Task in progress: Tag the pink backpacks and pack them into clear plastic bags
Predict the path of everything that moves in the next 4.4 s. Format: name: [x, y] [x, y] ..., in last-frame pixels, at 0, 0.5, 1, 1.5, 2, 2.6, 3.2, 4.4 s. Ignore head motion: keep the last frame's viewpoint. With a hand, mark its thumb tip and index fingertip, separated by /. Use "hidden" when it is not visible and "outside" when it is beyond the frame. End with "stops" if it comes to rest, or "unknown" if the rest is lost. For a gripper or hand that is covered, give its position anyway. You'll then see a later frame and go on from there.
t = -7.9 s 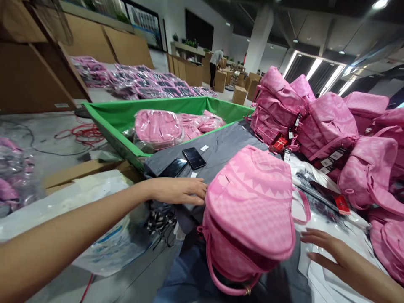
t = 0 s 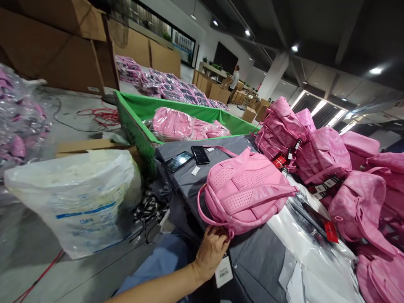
black hang tag with barcode: [223, 269] [198, 275] [217, 270] [224, 273] [222, 270] [216, 272] hidden [213, 275]
small clear plastic sleeve: hidden hidden [239, 267] [224, 238] [222, 241] [222, 239] [227, 242] [226, 240]
left hand: [227, 239]/[228, 246] [222, 259]/[218, 251] [229, 247]/[228, 245] [222, 266]/[227, 249] [222, 232]/[220, 232] [225, 227]/[224, 227] unknown

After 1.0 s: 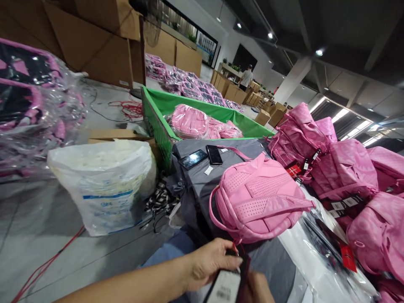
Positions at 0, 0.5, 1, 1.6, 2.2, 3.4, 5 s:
small clear plastic sleeve: [245, 282] [232, 247] [230, 249] [231, 249] [236, 253] [236, 251] hidden
left hand: [242, 262]/[238, 257] [227, 277]/[234, 259] [231, 240]/[229, 240] [235, 236]/[233, 235] unknown
right hand: [237, 277]/[237, 286] [237, 242]/[240, 238] [240, 242]/[239, 236] [235, 240]/[237, 238] [236, 249]/[241, 240] [240, 246]/[238, 244] outside

